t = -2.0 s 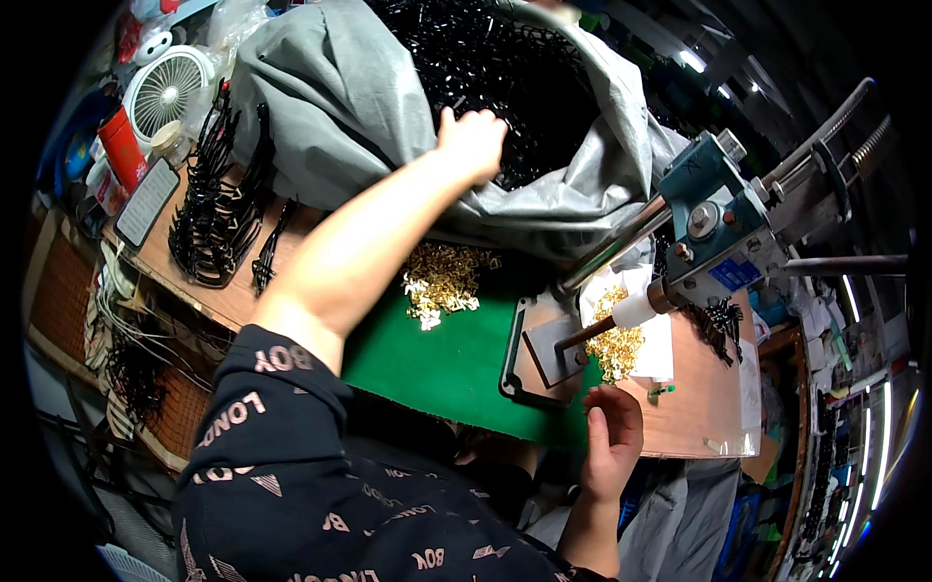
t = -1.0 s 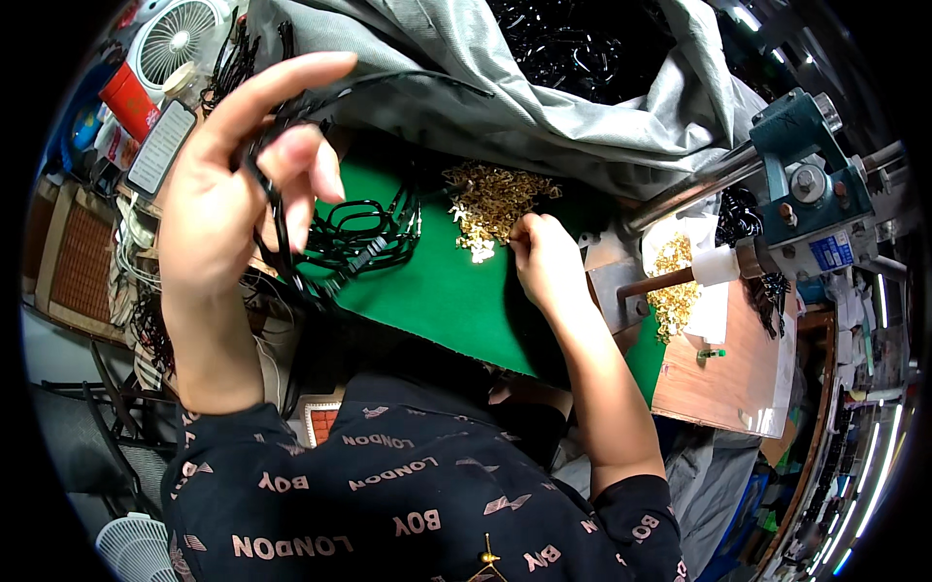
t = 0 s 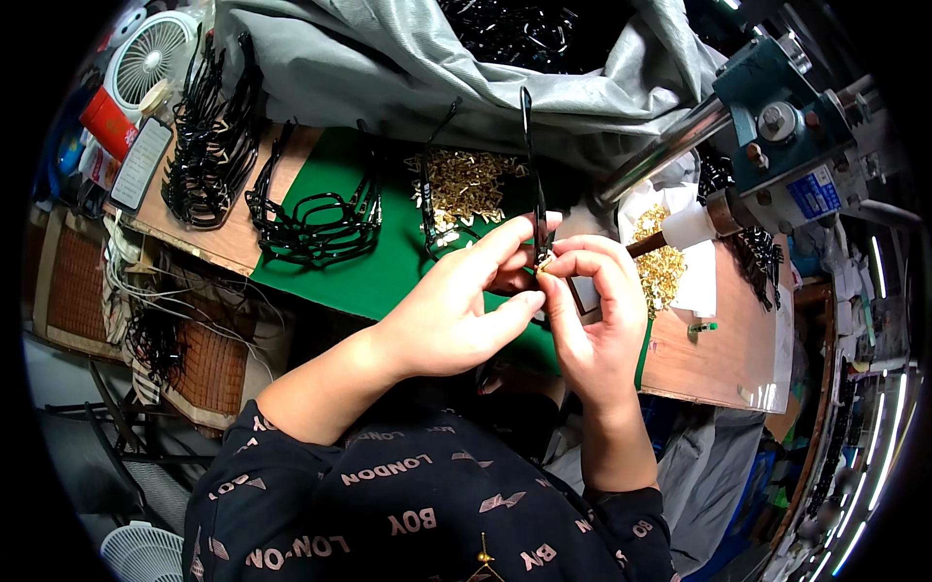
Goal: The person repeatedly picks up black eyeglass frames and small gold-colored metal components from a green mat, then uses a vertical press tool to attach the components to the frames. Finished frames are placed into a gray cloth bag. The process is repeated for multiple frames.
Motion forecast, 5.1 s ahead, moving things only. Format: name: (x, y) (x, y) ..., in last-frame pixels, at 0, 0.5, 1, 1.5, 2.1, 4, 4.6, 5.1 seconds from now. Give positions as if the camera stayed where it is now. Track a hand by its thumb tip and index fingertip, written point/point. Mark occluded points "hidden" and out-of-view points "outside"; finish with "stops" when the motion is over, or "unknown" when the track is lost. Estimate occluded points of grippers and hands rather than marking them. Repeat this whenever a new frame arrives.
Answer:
black eyeglass frame: (488, 244) (603, 255) (666, 210) (634, 251) (508, 287) (509, 282) (564, 304) (661, 223)
small gold metal component: hidden hidden hidden hidden (645, 312) (563, 312) hidden hidden
left hand: (533, 298)/(556, 219) (634, 284)/(643, 237) (715, 249)/(720, 214) (640, 208)/(649, 166) (512, 279)/(509, 205) (556, 332)/(586, 245) (567, 368)/(606, 268) (717, 246)/(716, 194)
right hand: (546, 279)/(557, 268) (616, 319)/(614, 299) unknown

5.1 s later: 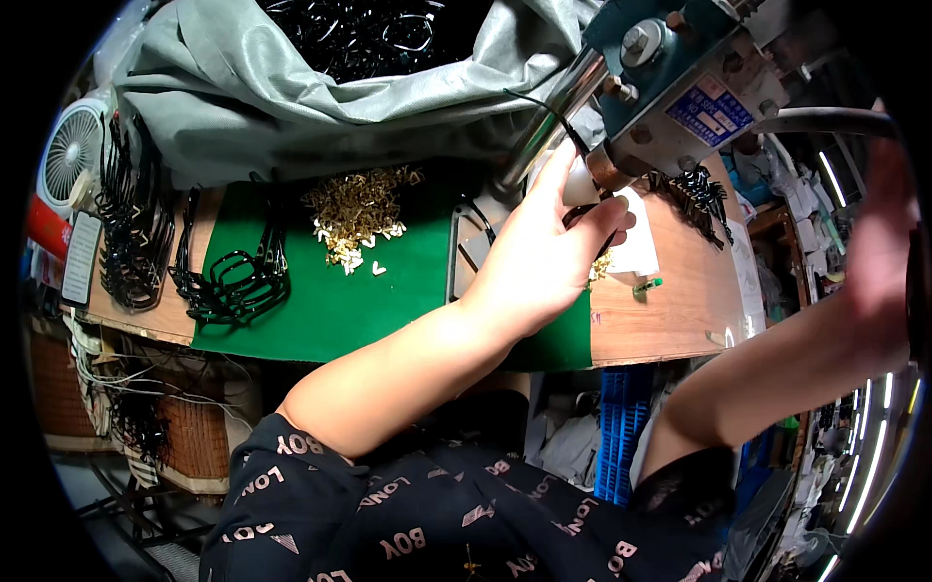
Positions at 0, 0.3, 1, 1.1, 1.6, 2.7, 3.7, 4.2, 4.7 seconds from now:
black eyeglass frame: (553, 196) (517, 218) (284, 254) (284, 267) hidden hidden hidden hidden hidden
stack of black eyeglass frames: (233, 282) (233, 282) (233, 282) (231, 262) (113, 133) hidden hidden hidden hidden
black eyeglass frame: hidden hidden hidden hidden hidden (340, 151) (414, 319) (490, 264) (558, 179)
small gold metal component: (379, 268) (379, 268) (379, 268) (379, 268) (379, 268) (379, 268) (448, 358) hidden hidden
left hand: (617, 206)/(609, 149) (581, 268)/(560, 167) (264, 304)/(250, 251) (244, 282)/(238, 238) (105, 187)/(103, 160) outside (445, 370)/(462, 299) (496, 288)/(507, 255) (618, 224)/(606, 153)

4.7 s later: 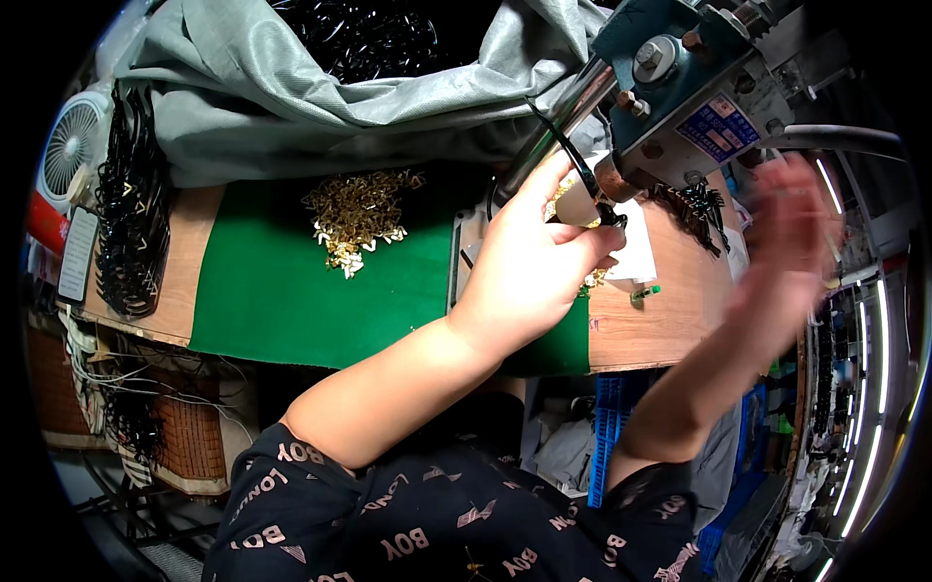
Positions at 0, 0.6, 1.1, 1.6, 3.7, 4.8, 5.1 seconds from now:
black eyeglass frame: (571, 189) (483, 283) (392, 313) (361, 324) (464, 247) (208, 292) (208, 292)
black eyeglass frame: hidden hidden hidden hidden hidden (282, 57) (127, 331)
metal press lever: (842, 137) (842, 137) (842, 137) (842, 137) (821, 139) stops
left hand: (630, 237)/(619, 165) (427, 236)/(445, 175) (376, 305)/(357, 251) (432, 339)/(414, 334) (575, 273)/(556, 177) outside (114, 211)/(140, 148)
right hand: (795, 208)/(790, 180) (728, 269)/(723, 237) (569, 305)/(579, 311) (562, 329)/(566, 319) unknown

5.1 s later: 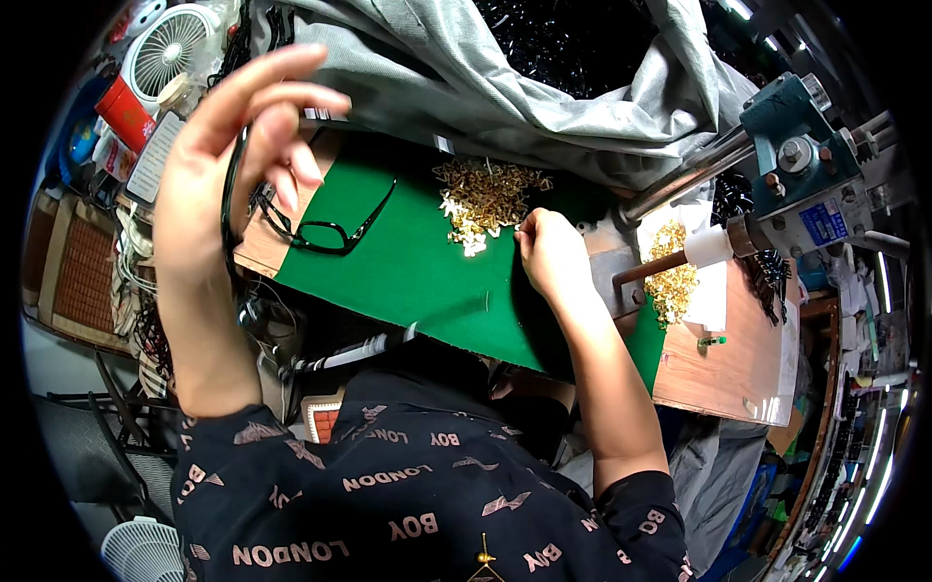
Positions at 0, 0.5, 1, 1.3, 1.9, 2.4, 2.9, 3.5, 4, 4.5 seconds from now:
black eyeglass frame: (248, 240) (335, 241) (357, 245) (379, 252) (434, 268) (459, 293) (471, 291) (617, 265) (699, 230) (660, 258)
metal press lever: (884, 242) (884, 242) (884, 242) (884, 242) (884, 242) (884, 242) (884, 242) (884, 242) (897, 256) (871, 254)
small gold metal component: hidden hidden hidden hidden (529, 314) (516, 326) (523, 334) hidden hidden hidden
left hand: (281, 107)/(319, 58) (314, 278)/(339, 182) (381, 301)/(358, 179) (418, 319)/(424, 235) (483, 318)/(492, 251) (504, 338)/(516, 272) (494, 347)/(527, 281) (625, 276)/(643, 244) (736, 281)/(740, 240) (694, 246)/(696, 199)
right hand: (519, 234)/(530, 229) (518, 222)/(529, 220) (529, 265)/(527, 254) (508, 278)/(509, 271) (528, 304)/(534, 291) (532, 332)/(532, 320) (536, 343)/(553, 342) (625, 336)/(614, 313) unknown

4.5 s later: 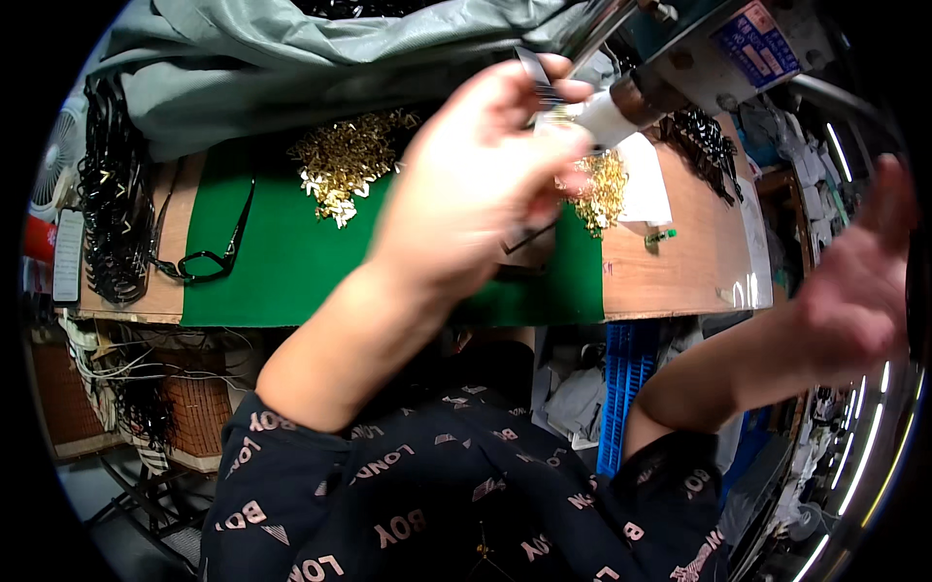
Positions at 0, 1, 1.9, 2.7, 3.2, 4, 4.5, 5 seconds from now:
black eyeglass frame: (536, 160) (335, 280) (395, 272) (432, 271) (523, 218) (473, 172) (226, 236) (211, 280)
small gold metal component: hidden (589, 255) (463, 293) hidden hidden hidden hidden hidden
left hand: (574, 131)/(570, 75) (417, 282)/(412, 239) (461, 318)/(458, 215) (475, 328)/(473, 220) (571, 271)/(573, 144) (554, 199)/(499, 88) (229, 268)/(218, 229) (296, 399)/(283, 413)

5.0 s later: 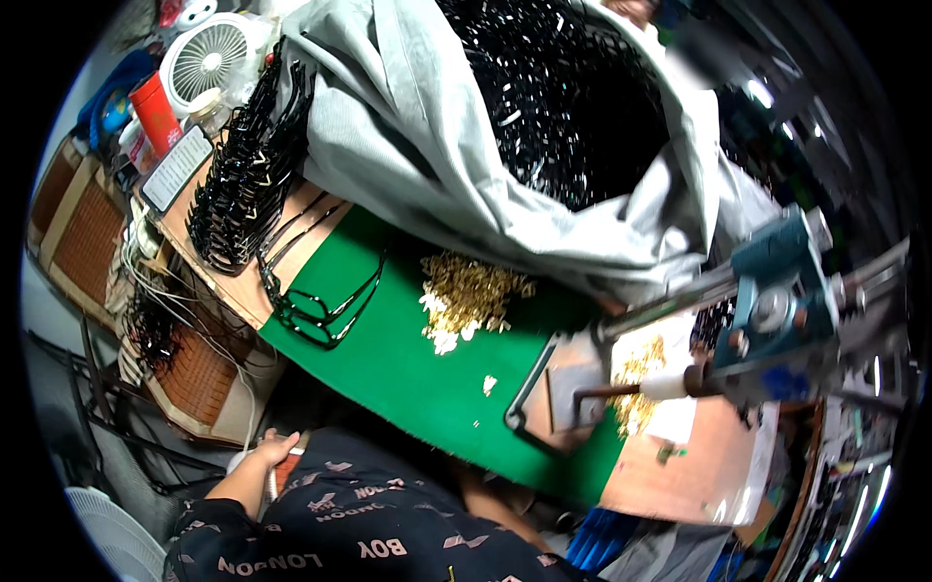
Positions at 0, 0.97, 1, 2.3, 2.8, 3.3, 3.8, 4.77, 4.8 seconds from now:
black eyeglass frame: hidden hidden hidden hidden hidden (421, 166) (349, 428) (377, 411) (382, 394)
left hand: (296, 430)/(276, 430) (341, 441)/(344, 439) (342, 442)/(345, 439) (468, 331)/(475, 320) (524, 153)/(510, 150) (465, 107)/(486, 70) (400, 324)/(457, 286) (428, 349)/(418, 274) (422, 353)/(413, 275)
right hand: (476, 448)/(480, 445) (464, 500)/(462, 493) (460, 489)/(461, 481) (531, 452)/(534, 443) (542, 472)/(545, 463) (494, 378)/(494, 368) (704, 336)/(696, 325) (652, 404)/(659, 387) (648, 410)/(653, 394)

